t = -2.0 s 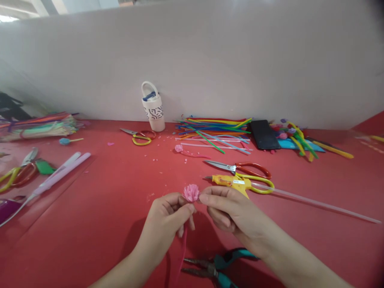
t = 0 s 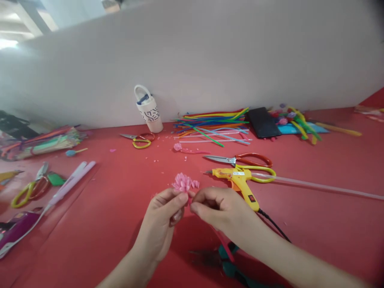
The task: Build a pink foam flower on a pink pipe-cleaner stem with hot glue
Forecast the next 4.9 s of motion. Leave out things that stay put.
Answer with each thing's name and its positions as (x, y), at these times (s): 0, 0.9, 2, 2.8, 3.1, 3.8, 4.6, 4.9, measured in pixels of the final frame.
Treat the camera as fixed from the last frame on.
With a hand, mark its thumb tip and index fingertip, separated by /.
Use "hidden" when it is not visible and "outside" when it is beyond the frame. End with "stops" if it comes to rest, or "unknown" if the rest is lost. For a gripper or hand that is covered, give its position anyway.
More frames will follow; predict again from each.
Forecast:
pink foam flower on pipe-cleaner stem: (182, 184) (194, 210) (200, 220) (213, 263) (216, 249) (233, 200) (229, 194) (224, 194)
left hand: (188, 193)/(190, 197) (215, 229)/(212, 223) (216, 237)/(200, 236) (226, 266)/(225, 266) (221, 262)/(227, 254) (206, 213)/(201, 222) (234, 211)/(230, 212) (231, 209)/(220, 211)
right hand: (194, 207)/(193, 217) (215, 238)/(217, 252) (218, 254)/(220, 262) (222, 258)/(218, 271) (223, 242)/(221, 254) (235, 232)/(237, 233) (230, 221)/(231, 223) (226, 219)/(229, 227)

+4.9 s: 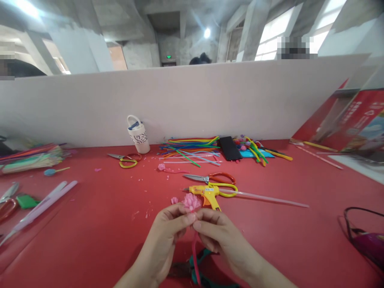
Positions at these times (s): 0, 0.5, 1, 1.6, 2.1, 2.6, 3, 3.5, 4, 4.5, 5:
pink foam flower on pipe-cleaner stem: (191, 203) (159, 179) (174, 194) (180, 206) (183, 236) (182, 227) (185, 208) (184, 204) (183, 208) (182, 203) (172, 194)
yellow hot glue gun: (208, 193) (208, 193) (208, 193) (208, 193) (208, 193) (208, 193) (208, 193) (208, 193) (209, 194) (211, 185) (221, 195)
left hand: (195, 215)/(187, 218) (163, 190)/(158, 191) (178, 204)/(172, 207) (186, 215)/(187, 213) (190, 239)/(186, 232) (192, 232)/(189, 231) (191, 217)/(193, 220) (188, 210)/(192, 221) (185, 210)/(190, 217) (184, 209)/(181, 217) (173, 202)/(172, 207)
right hand: (191, 222)/(195, 230) (198, 207)/(207, 211) (185, 212)/(186, 216) (188, 227)/(189, 237) (189, 239)/(187, 249) (192, 243)/(187, 250) (192, 233)/(187, 243) (201, 217)/(204, 234) (214, 201)/(219, 203) (212, 193)/(213, 195) (211, 206)/(209, 215)

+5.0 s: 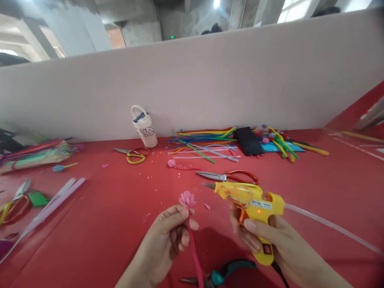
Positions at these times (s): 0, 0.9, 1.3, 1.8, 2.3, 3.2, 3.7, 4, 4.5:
yellow hot glue gun: (252, 205) (247, 240) (249, 240) (247, 243) (244, 242) (242, 241) (242, 240) (241, 240) (238, 237)
right hand: (240, 220)/(235, 229) (234, 242)/(240, 256) (233, 244)/(242, 260) (234, 244)/(238, 257) (233, 244)/(240, 262) (233, 243)/(241, 261) (232, 244)/(241, 260) (232, 242)/(243, 260) (230, 239)/(237, 249)

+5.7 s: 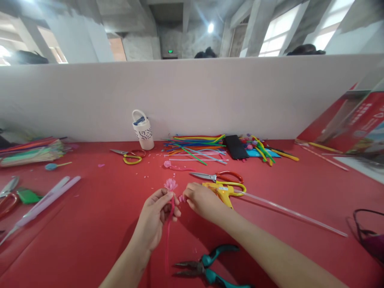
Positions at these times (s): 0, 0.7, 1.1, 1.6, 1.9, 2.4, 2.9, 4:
pink foam flower on pipe-cleaner stem: (171, 186) (179, 192) (182, 196) (184, 197) (182, 198) (180, 207) stops
small pink foam petal: hidden (192, 191) (186, 200) (188, 198) (187, 198) (190, 203) (189, 210) (189, 209)
left hand: (175, 193)/(169, 198) (180, 199)/(177, 205) (183, 203)/(183, 209) (185, 206)/(184, 212) (185, 206)/(186, 210) (182, 208)/(182, 206) (179, 213)/(183, 209) (176, 213)/(183, 205)
right hand: (184, 203)/(182, 195) (195, 188)/(192, 193) (189, 196)/(189, 201) (193, 196)/(190, 201) (192, 196)/(190, 203) (198, 200)/(196, 207) (189, 210)/(188, 213) (189, 208)/(191, 214)

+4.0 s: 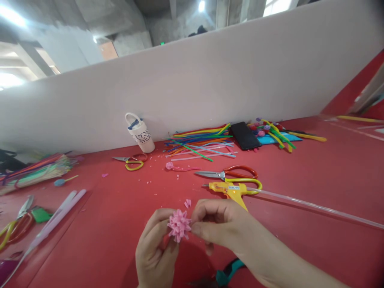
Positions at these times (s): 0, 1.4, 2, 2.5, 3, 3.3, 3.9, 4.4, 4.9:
pink foam flower on pipe-cleaner stem: (179, 226) (180, 225) (181, 223) (180, 218) (179, 202) stops
yellow hot glue gun: (232, 190) (232, 190) (232, 190) (232, 190) (231, 191) (231, 192) (240, 195) (239, 231) (236, 243)
left hand: (179, 228)/(184, 220) (179, 229)/(186, 222) (181, 227)/(188, 223) (181, 223)/(182, 222) (182, 211)/(175, 219) (183, 210)/(183, 216) (183, 212)/(178, 220) (184, 212)/(181, 221) (184, 213)/(181, 223)
right hand: (189, 226)/(193, 233) (189, 227)/(192, 234) (189, 225)/(194, 230) (191, 218)/(196, 226) (232, 194)/(240, 201) (234, 197)/(245, 205) (228, 216)/(226, 219) (225, 240)/(225, 232) (220, 246)/(231, 255)

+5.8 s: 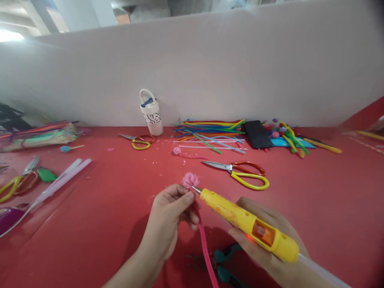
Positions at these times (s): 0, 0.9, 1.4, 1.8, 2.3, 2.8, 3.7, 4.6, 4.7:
pink foam flower on pipe-cleaner stem: (190, 181) (190, 182) (190, 181) (187, 179) (178, 172) (178, 172) (186, 178) (192, 185) (193, 184)
yellow hot glue gun: (248, 223) (246, 220) (246, 220) (241, 220) (242, 182) (237, 180) stops
left hand: (196, 192)/(191, 202) (196, 192)/(191, 202) (196, 192)/(192, 202) (194, 190)/(189, 198) (185, 182)/(180, 188) (184, 182)/(180, 188) (191, 187)/(188, 194) (195, 195)/(191, 203) (195, 195)/(192, 201)
right hand: (231, 222)/(241, 238) (232, 220)/(238, 236) (232, 220)/(246, 241) (224, 221)/(244, 236) (233, 187)/(241, 201) (198, 190)/(199, 184) (205, 185)/(199, 188) (202, 187)/(200, 193) (202, 187)/(199, 194)

